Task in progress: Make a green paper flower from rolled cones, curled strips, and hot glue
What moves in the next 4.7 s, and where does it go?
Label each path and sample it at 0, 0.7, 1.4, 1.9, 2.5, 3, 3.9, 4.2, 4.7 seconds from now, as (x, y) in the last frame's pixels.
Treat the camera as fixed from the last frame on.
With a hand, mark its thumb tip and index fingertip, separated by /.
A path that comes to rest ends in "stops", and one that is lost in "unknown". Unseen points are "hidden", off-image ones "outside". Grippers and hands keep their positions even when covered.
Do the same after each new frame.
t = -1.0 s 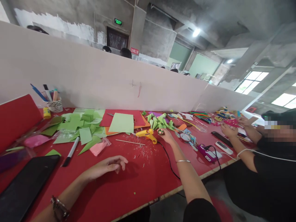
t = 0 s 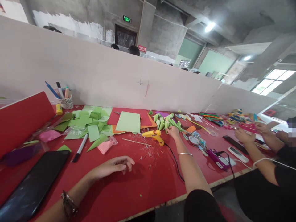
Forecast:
light green paper sheet: (129, 122) (129, 122) (129, 122) (128, 122) (126, 123) (123, 121) (126, 191) (113, 190) (119, 183)
small bag of light pink clay: (106, 146) (105, 141) (80, 143) (59, 144) stops
left hand: (126, 167)/(134, 166) (111, 145)/(109, 138) unknown
right hand: (166, 128)/(166, 129) (143, 153)/(140, 155) (124, 132)/(120, 127) (121, 131)/(122, 127) (117, 133)/(119, 129) (130, 116)/(127, 120) (142, 164)/(138, 154) (137, 166)/(138, 167) (134, 156)/(136, 158)

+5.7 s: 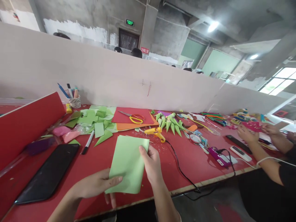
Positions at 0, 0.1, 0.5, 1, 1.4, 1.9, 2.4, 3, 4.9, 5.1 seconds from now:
light green paper sheet: (128, 164) (127, 165) (130, 162) (131, 162) (128, 167) (126, 169) (122, 172) (119, 177) hidden (126, 179)
left hand: (124, 178)/(125, 186) (125, 180)/(124, 188) (127, 177)/(122, 184) (128, 171)/(112, 179) (127, 162)/(122, 174) (124, 164)/(109, 175) (122, 165)/(120, 171) (118, 169)/(121, 165) unknown
right hand: (140, 147)/(138, 150) (140, 148)/(138, 151) (142, 149)/(139, 150) (142, 148)/(141, 151) (140, 149)/(139, 153) (146, 142)/(149, 153) (139, 148)/(145, 159) (134, 156)/(144, 166) (147, 149)/(146, 153) (143, 152)/(142, 153)

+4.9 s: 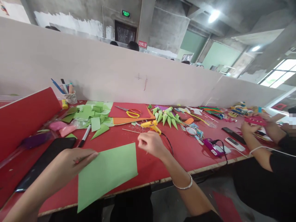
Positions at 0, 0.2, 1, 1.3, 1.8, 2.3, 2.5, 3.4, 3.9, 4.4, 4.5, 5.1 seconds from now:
light green paper sheet: hidden (119, 168) (128, 157) (124, 159) (115, 163) (113, 164) (120, 155) (120, 170) (125, 170) (125, 174) (126, 174) (130, 158)
right hand: (141, 140)/(140, 144) (136, 143)/(135, 144) (136, 143)/(138, 149) (133, 144)/(133, 148) (127, 148)/(127, 152) (126, 148)/(124, 150) (131, 141)/(129, 145) (137, 142)/(135, 139) (141, 147)/(142, 140) (144, 157)/(143, 148) (145, 156)/(144, 148) (144, 156)/(141, 151)

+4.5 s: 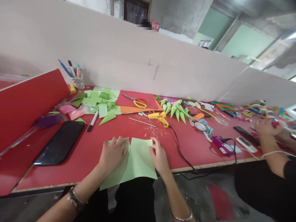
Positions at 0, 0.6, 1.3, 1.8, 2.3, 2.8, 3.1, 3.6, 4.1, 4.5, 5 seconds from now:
light green paper sheet: (131, 161) (136, 147) (150, 143) (147, 149) (142, 151) (140, 153) (137, 151) (135, 150) stops
light green paper half sheet: hidden (113, 151) (112, 144) (104, 139) stops
left hand: (124, 148)/(128, 139) (123, 146)/(127, 137) (121, 142)/(124, 133) (137, 153)/(143, 138) (133, 156)/(139, 139) unknown
right hand: (151, 147)/(150, 138) (150, 147)/(146, 141) (161, 147)/(155, 146) (158, 151)/(151, 149) (156, 154)/(149, 155) (151, 167)/(144, 162) (141, 155)/(143, 156) (136, 147)/(139, 148) (135, 144)/(138, 145) stops

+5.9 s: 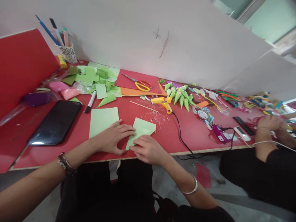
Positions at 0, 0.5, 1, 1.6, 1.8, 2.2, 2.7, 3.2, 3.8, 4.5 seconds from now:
light green paper sheet: (140, 131) (140, 132) (140, 133) (141, 129) (141, 127) (150, 138) (139, 135) (138, 134) (138, 133) (135, 133)
left hand: (125, 150)/(137, 135) (126, 150)/(137, 136) (128, 152)/(138, 136) (139, 140)/(140, 131) (138, 138)/(141, 130) (137, 133)/(144, 134) (129, 145)/(136, 142) (130, 141)/(127, 142) (127, 141)/(136, 140) (121, 154)/(132, 144)
right hand: (137, 151)/(131, 148) (148, 146)/(143, 141) (151, 137)/(149, 127) (148, 135)/(144, 128) (146, 141)/(144, 129) (150, 138)/(148, 129) (142, 145)/(139, 142) (141, 141)/(141, 142) (139, 139)/(141, 137) (132, 141)/(134, 130)

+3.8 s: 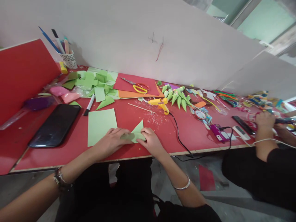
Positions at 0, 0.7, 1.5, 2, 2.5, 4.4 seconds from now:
light green paper sheet: (135, 134) (132, 135) (135, 135) (141, 131) (148, 125) (125, 121)
left hand: (124, 142)/(133, 141) (118, 155)/(129, 145) (123, 150)/(129, 141) (135, 132)/(134, 133) (117, 112)/(117, 117) unknown
right hand: (136, 140)/(139, 138) (129, 142)/(131, 131) (143, 140)/(142, 130) (140, 132)/(140, 134) (154, 118)/(153, 122) (126, 130)/(133, 126)

